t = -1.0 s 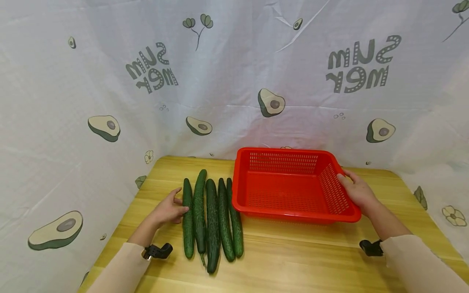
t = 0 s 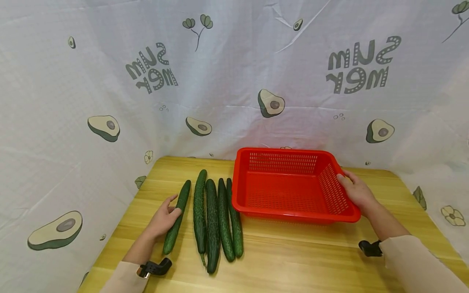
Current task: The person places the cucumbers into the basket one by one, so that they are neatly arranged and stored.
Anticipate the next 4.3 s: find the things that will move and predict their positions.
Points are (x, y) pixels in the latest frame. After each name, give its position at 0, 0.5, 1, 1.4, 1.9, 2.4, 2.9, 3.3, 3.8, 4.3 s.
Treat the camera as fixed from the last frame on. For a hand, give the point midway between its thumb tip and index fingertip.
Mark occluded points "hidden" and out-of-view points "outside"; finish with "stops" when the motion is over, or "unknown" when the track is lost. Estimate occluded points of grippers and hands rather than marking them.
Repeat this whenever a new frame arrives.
green cucumber: (177, 217) (179, 207) (214, 190) (257, 184) (285, 196) (289, 204) (288, 206) stops
left hand: (187, 203) (191, 195) (231, 186) (269, 187) (298, 198) (301, 206) (299, 209) (298, 211) (296, 211) (299, 206)

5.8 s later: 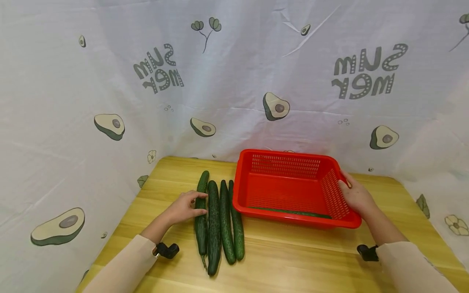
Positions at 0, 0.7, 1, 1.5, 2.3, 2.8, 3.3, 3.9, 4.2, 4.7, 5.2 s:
long green cucumber with stem: (200, 213) (196, 213) (197, 214) (194, 209) (195, 188) (225, 179) (264, 177) (285, 189) (288, 195) (279, 201) (285, 201)
left hand: (215, 204) (207, 203) (203, 204) (199, 199) (203, 185) (231, 181) (264, 182) (287, 192) (293, 198) (293, 205) (296, 206)

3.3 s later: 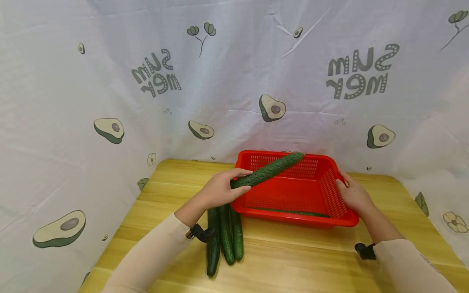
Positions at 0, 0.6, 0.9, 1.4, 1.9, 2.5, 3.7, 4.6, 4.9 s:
long green cucumber with stem: (258, 177) (280, 188) (284, 194) (276, 201) (282, 201) stops
thick dark green cucumber: (213, 228) (213, 228) (213, 228) (213, 228) (213, 228) (213, 228) (213, 228) (205, 224) (199, 224)
left hand: (260, 182) (283, 192) (290, 197) (291, 204) (294, 205) (288, 203) (231, 187) (213, 198) (212, 205)

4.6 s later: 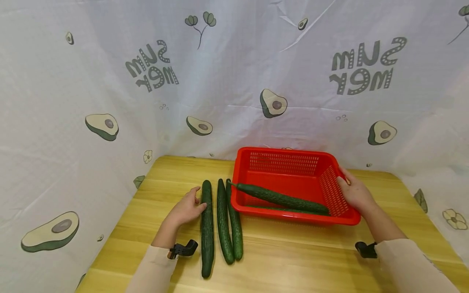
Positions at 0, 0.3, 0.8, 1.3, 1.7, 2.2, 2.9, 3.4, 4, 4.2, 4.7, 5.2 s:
thick dark green cucumber: (207, 228) (201, 228) (199, 219) (192, 203) (191, 199) (189, 189) (218, 178) (252, 175) (275, 172) (279, 176) (291, 184) (285, 188)
left hand: (212, 197) (212, 204) (210, 201) (201, 196) (198, 192) (197, 184) (229, 178) (258, 176) (279, 175) (284, 178) (296, 184) (293, 189)

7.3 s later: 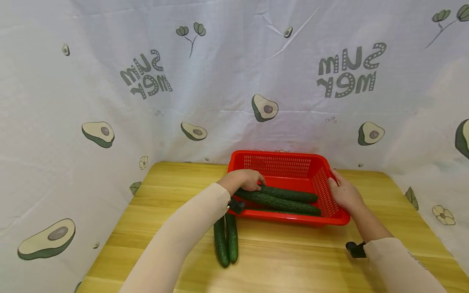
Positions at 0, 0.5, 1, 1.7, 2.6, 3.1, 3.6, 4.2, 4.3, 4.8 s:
left hand: (273, 189) (273, 188) (273, 187) (271, 187) (269, 186) (267, 183) (254, 176) (221, 186) (225, 196) (221, 207)

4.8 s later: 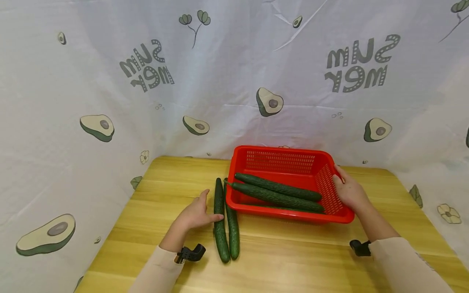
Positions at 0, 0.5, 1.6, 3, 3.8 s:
tapered green cucumber: (219, 221) (220, 221) (208, 220) (255, 169) (278, 168)
left hand: (223, 204) (231, 208) (220, 213) (253, 173) (277, 169)

